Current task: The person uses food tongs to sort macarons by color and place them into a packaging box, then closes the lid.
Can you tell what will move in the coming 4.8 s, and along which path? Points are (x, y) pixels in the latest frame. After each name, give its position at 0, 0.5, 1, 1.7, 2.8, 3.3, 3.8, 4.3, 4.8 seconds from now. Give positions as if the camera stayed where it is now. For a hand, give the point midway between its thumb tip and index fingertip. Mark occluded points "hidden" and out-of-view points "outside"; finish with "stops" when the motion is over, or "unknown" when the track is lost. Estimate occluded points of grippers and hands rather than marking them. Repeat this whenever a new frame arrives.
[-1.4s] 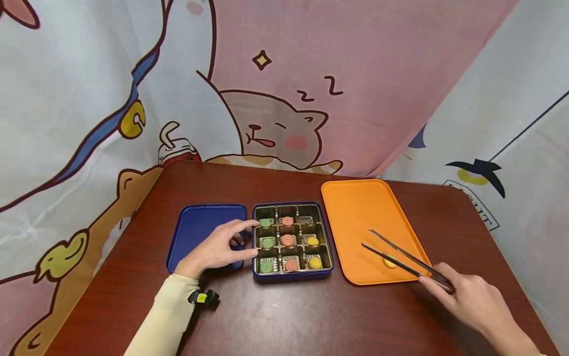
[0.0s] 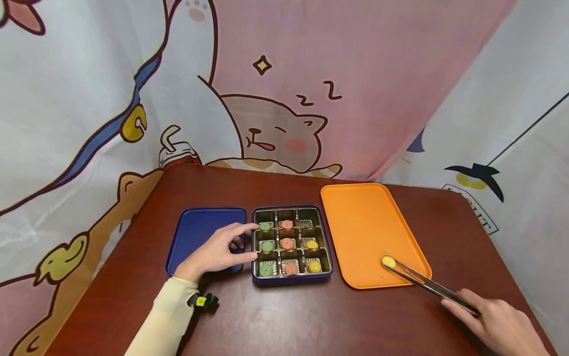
metal food tongs: (440, 291) (442, 292) (431, 283) (398, 261) (349, 241) (350, 240) (352, 240) (383, 236) (432, 239)
yellow macaron: (389, 262) (390, 263) (381, 253) (351, 232) (308, 218) (306, 223) stops
right hand: (458, 308) (459, 309) (447, 299) (414, 273) (367, 253) (366, 253) (368, 252) (399, 246) (450, 252)

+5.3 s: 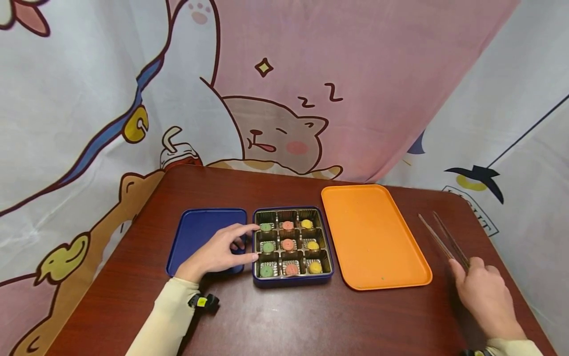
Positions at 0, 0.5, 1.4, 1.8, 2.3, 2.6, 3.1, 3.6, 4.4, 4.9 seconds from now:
left hand: (265, 242) (265, 243) (266, 242) (266, 241) (246, 237) (226, 239) (186, 240) (179, 245) (185, 242) (179, 240)
right hand: (472, 269) (474, 275) (475, 276) (449, 244) (380, 230) (340, 228) (282, 235) (245, 246) stops

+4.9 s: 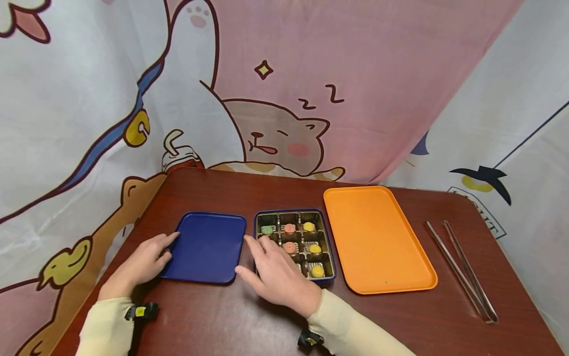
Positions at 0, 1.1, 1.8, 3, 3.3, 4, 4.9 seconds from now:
blue square box lid: (206, 246) (215, 243) (226, 243) (295, 240) (295, 239) (300, 232) (294, 234)
left hand: (180, 243) (187, 235) (195, 236) (265, 240) (267, 241) (263, 234) (266, 219)
right hand: (247, 252) (254, 243) (268, 242) (337, 235) (338, 237) (343, 232) (334, 213)

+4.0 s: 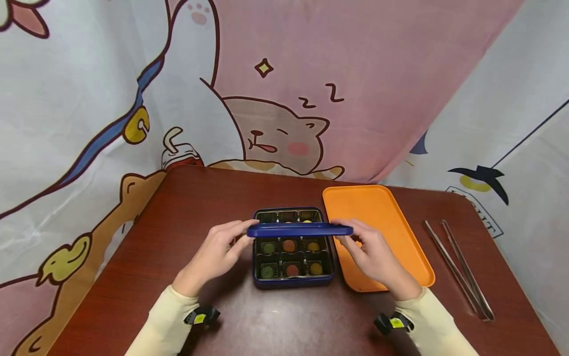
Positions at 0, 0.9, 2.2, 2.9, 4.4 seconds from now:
blue square box lid: (300, 230) (294, 232) (292, 242) stops
left hand: (262, 232) (265, 217) (264, 227) (264, 229) (281, 215)
right hand: (342, 231) (334, 212) (327, 222) (327, 223) (307, 217)

